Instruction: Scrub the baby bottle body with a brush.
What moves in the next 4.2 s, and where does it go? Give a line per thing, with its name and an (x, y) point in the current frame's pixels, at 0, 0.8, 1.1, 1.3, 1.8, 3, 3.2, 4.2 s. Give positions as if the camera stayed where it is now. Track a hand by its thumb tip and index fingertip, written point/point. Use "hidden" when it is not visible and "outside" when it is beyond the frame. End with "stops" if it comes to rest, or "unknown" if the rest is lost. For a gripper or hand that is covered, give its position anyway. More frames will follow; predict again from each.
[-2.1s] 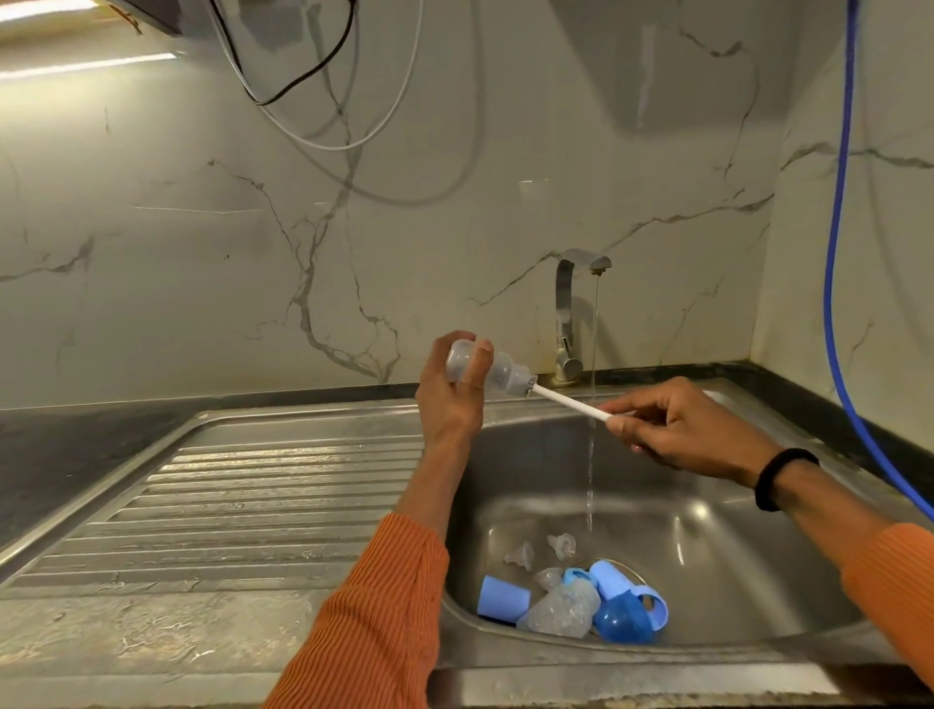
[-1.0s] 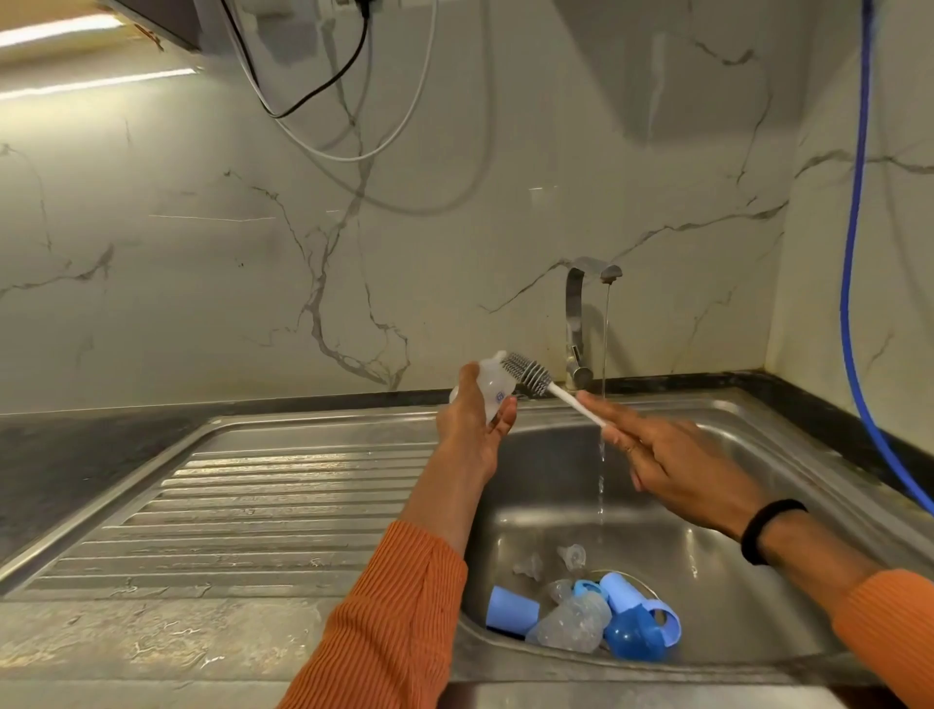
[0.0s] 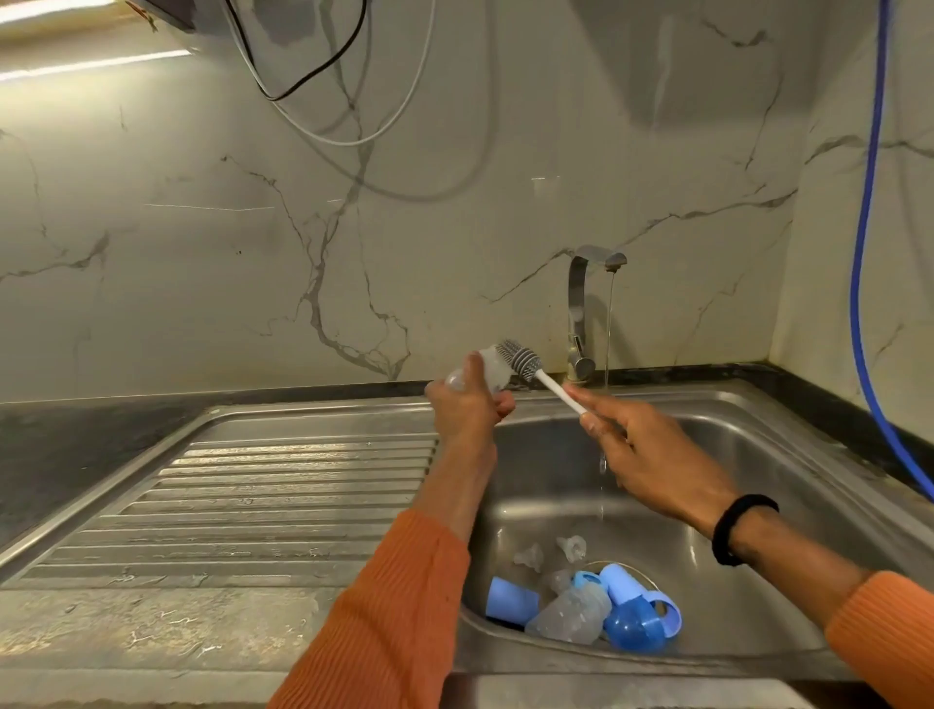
white and grey bottle brush: (584, 412) (597, 419) (594, 413) (584, 413) (595, 413) (758, 375) (790, 395) (826, 453)
small clear baby bottle with colorful print: (483, 373) (530, 380) (516, 366) (482, 374) (500, 373) (552, 406) (567, 404) (611, 412)
left hand: (482, 353)/(468, 372) (521, 358)/(527, 386) (505, 351)/(516, 375) (472, 354)/(485, 376) (507, 357)/(497, 374) (560, 381)/(524, 390) (567, 379)/(529, 385) (612, 398)/(596, 418)
right hand: (587, 412)/(566, 371) (601, 412)/(586, 382) (600, 409)/(582, 379) (588, 413)/(565, 376) (596, 416)/(577, 384) (763, 381)/(751, 374) (813, 393)/(809, 389) (756, 426)/(747, 409)

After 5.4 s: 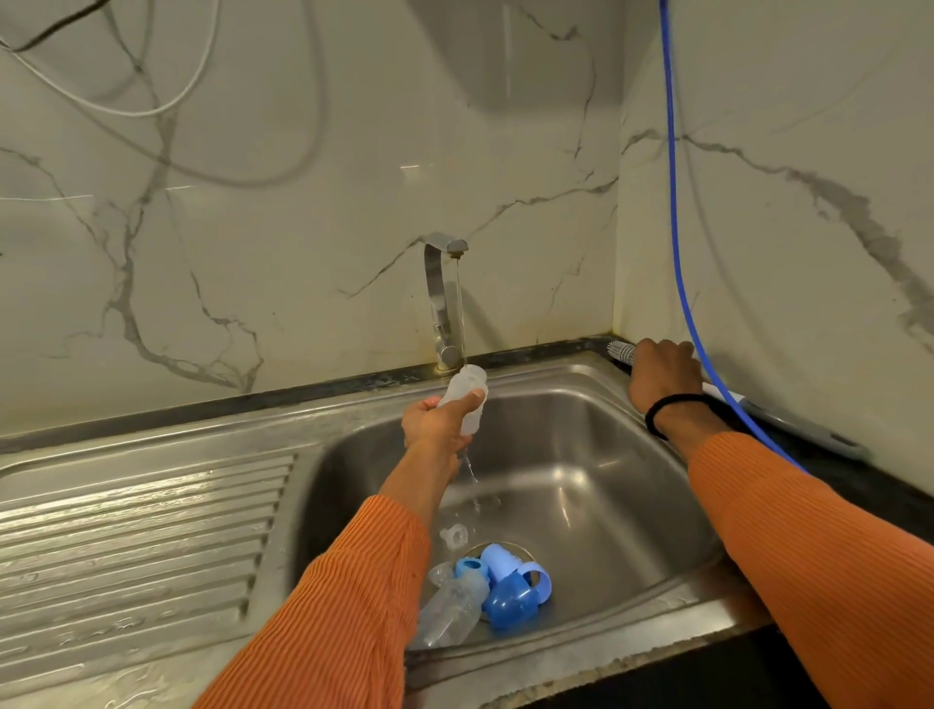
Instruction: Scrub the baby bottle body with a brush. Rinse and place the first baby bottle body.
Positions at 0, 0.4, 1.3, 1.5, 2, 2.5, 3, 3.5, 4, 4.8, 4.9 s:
small clear baby bottle with colorful print: (464, 398) (451, 408) (448, 385) (453, 376) (470, 343) (462, 410) (446, 405) (424, 424) (395, 415) (57, 432) (61, 435)
left hand: (483, 394)/(450, 402) (487, 419)/(444, 405) (471, 400)/(456, 392) (465, 390)/(458, 382) (432, 429)/(428, 399) (452, 454)/(430, 421) (463, 445)/(417, 399) (431, 435)/(390, 387) (409, 428)/(362, 395) (57, 427)/(22, 420) (62, 433)/(30, 426)
right hand: (654, 364)/(649, 364) (444, 363)/(454, 378) (443, 341)/(443, 352) (448, 336)/(463, 346) (455, 339)/(475, 313) (450, 371)/(459, 359) (458, 388)/(444, 405) (438, 422)/(438, 469) (404, 395)/(415, 390) (64, 425)/(77, 404) (74, 430)/(82, 412)

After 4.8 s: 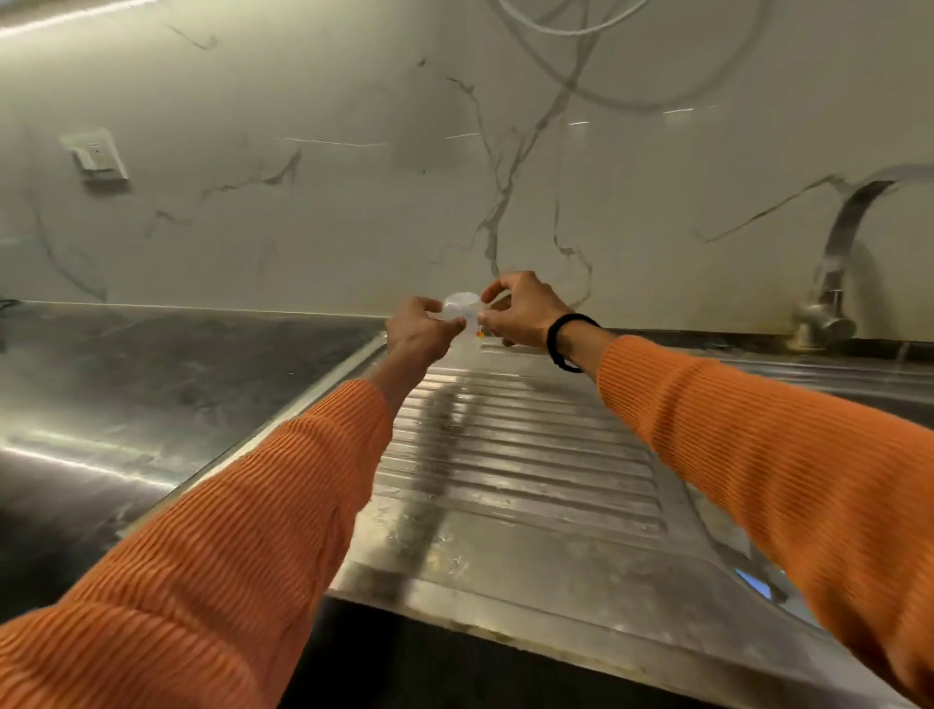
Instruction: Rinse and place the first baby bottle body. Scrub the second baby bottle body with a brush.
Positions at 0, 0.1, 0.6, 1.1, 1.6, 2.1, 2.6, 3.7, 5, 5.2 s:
small plain clear baby bottle: (849, 621) (849, 621) (849, 621) (849, 621) (849, 621) (827, 617) (879, 455) (904, 385) (923, 380) (908, 360)
left hand: (467, 317)/(440, 306) (463, 323)/(440, 312) (460, 334)/(433, 315) (487, 326)/(490, 305) (839, 492)/(837, 481) (817, 478)/(827, 463) (829, 407)/(816, 381) (838, 359)/(889, 404) (924, 322)/(874, 348) (856, 321)/(859, 351)
right hand: (479, 317)/(484, 301) (478, 323)/(481, 309) (481, 335)/(481, 313) (609, 354)/(606, 348) (903, 621)/(823, 554) (865, 625)/(800, 575) (868, 441)/(856, 411) (905, 329)/(878, 345) outside/(876, 377) (927, 312)/(907, 352)

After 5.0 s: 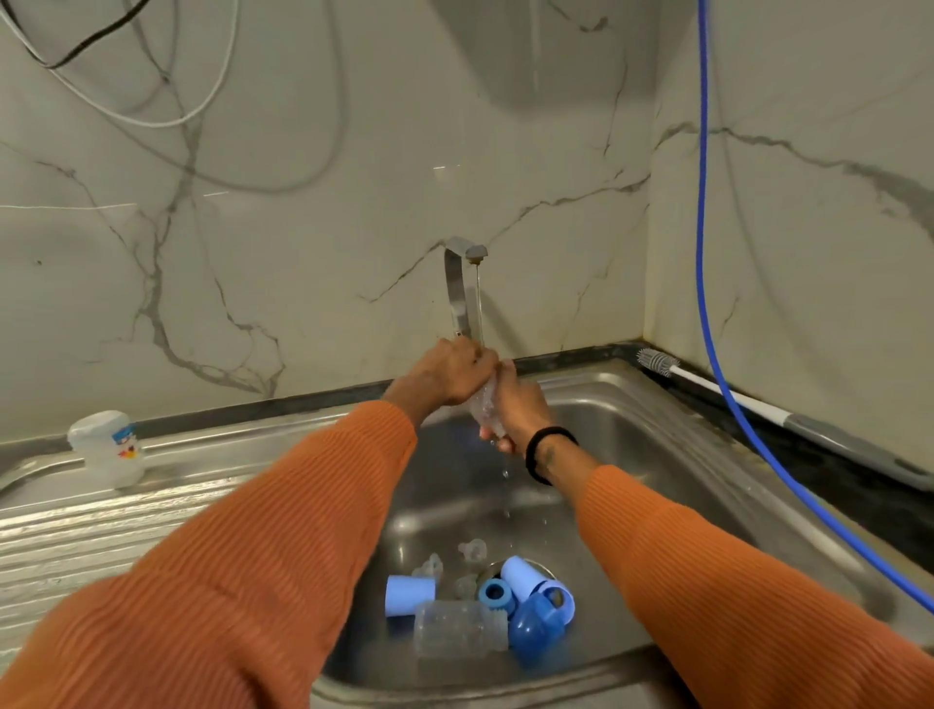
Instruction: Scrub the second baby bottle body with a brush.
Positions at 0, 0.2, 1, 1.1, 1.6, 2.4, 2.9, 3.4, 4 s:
white and grey bottle brush: (768, 412) (768, 412) (768, 412) (768, 412) (768, 412) (768, 412) (760, 416) (604, 401) (489, 443)
small plain clear baby bottle: (487, 402) (473, 389) (478, 377) (475, 389) (459, 396) (485, 414) (485, 443) (386, 427) (369, 426)
left hand: (492, 353)/(478, 377) (459, 359)/(467, 382) (504, 394)/(464, 365) (501, 404)/(458, 377) (488, 408)/(444, 370) (513, 420)/(483, 378) (504, 404)/(472, 391) (345, 409)/(372, 431) (352, 399)/(363, 421)
right hand: (505, 358)/(479, 401) (477, 349)/(488, 378) (480, 364)/(494, 344) (473, 372)/(487, 350) (458, 353)/(477, 386) (583, 367)/(586, 372) (690, 377)/(693, 374) (572, 399)/(554, 396) (484, 435)/(460, 422)

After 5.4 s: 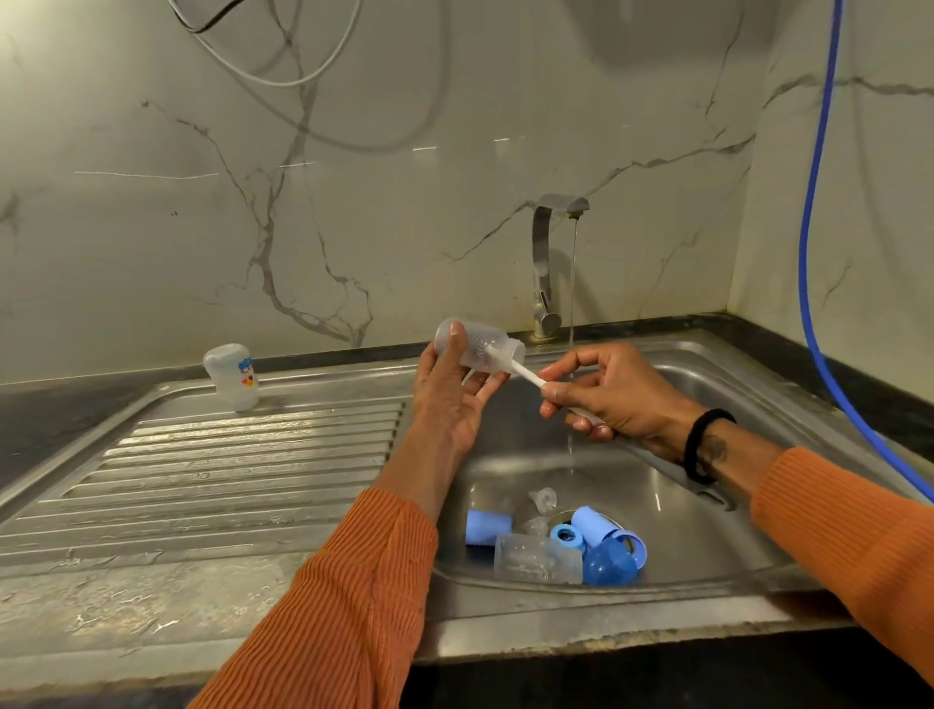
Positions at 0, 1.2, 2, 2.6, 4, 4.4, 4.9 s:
white and grey bottle brush: (587, 414) (572, 381) (576, 354) (563, 366) (580, 365) (563, 393) (590, 361)
small plain clear baby bottle: (479, 346) (485, 354) (458, 342) (444, 338) (438, 327) (431, 318) (443, 329)
left hand: (468, 329)/(460, 334) (470, 334)/(467, 343) (444, 326)/(436, 343) (432, 314)/(409, 317) (424, 319)/(424, 333) (418, 309)/(418, 320) (433, 304)/(407, 314)
right hand: (547, 392)/(545, 384) (556, 375)/(544, 366) (563, 356)/(543, 336) (560, 373)/(542, 347) (549, 364)/(570, 365) (539, 369)/(541, 405) (565, 368)/(567, 368)

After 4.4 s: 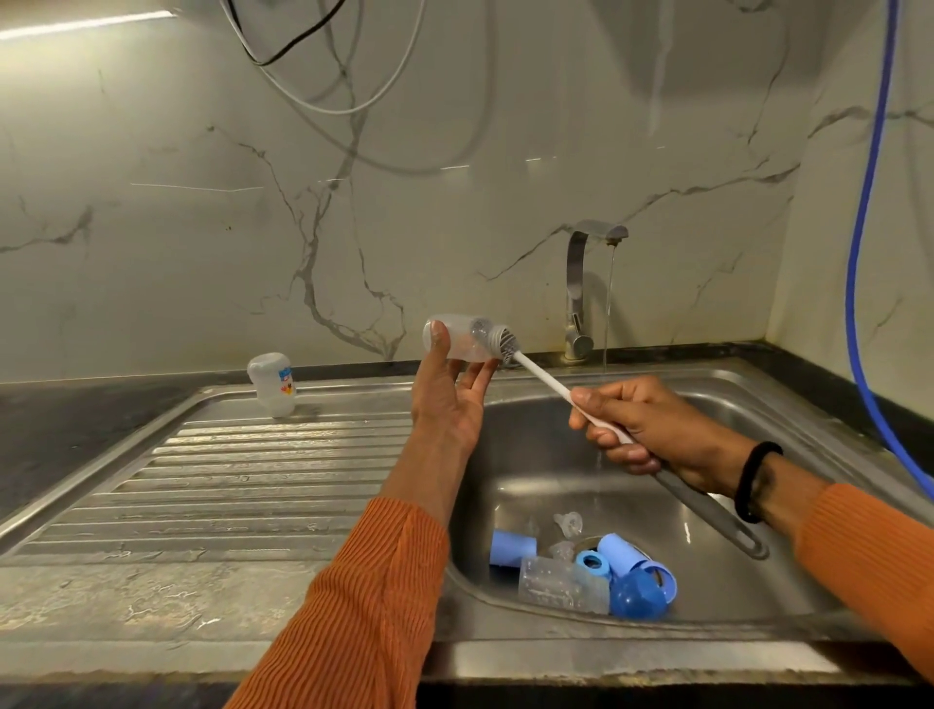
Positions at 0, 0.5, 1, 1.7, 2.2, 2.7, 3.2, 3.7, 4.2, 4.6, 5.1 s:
white and grey bottle brush: (601, 421) (628, 389) (610, 397) (590, 394) (569, 403) (573, 410) (590, 413) (596, 406) (608, 420) (603, 431) (613, 432)
small plain clear baby bottle: (467, 338) (478, 349) (463, 354) (483, 364) (464, 370) (468, 363) (501, 363) (502, 366) (525, 363) (500, 362) (497, 367)
left hand: (456, 328)/(454, 339) (471, 324)/(444, 332) (450, 337)/(451, 364) (486, 343)/(462, 362) (462, 351)/(455, 377) (460, 345)/(458, 372) (493, 345)/(489, 365) (490, 351)/(515, 389) (510, 337)/(518, 370) (503, 349)/(501, 378) (523, 364)/(504, 370)
right hand: (575, 393)/(574, 429) (600, 393)/(602, 393) (596, 383)/(595, 408) (590, 392)/(570, 358) (569, 398)/(550, 365) (572, 401)/(555, 371) (588, 398)/(572, 372) (589, 388)/(573, 361) (586, 386)/(571, 367) (578, 397)/(561, 379) (580, 390)/(562, 368)

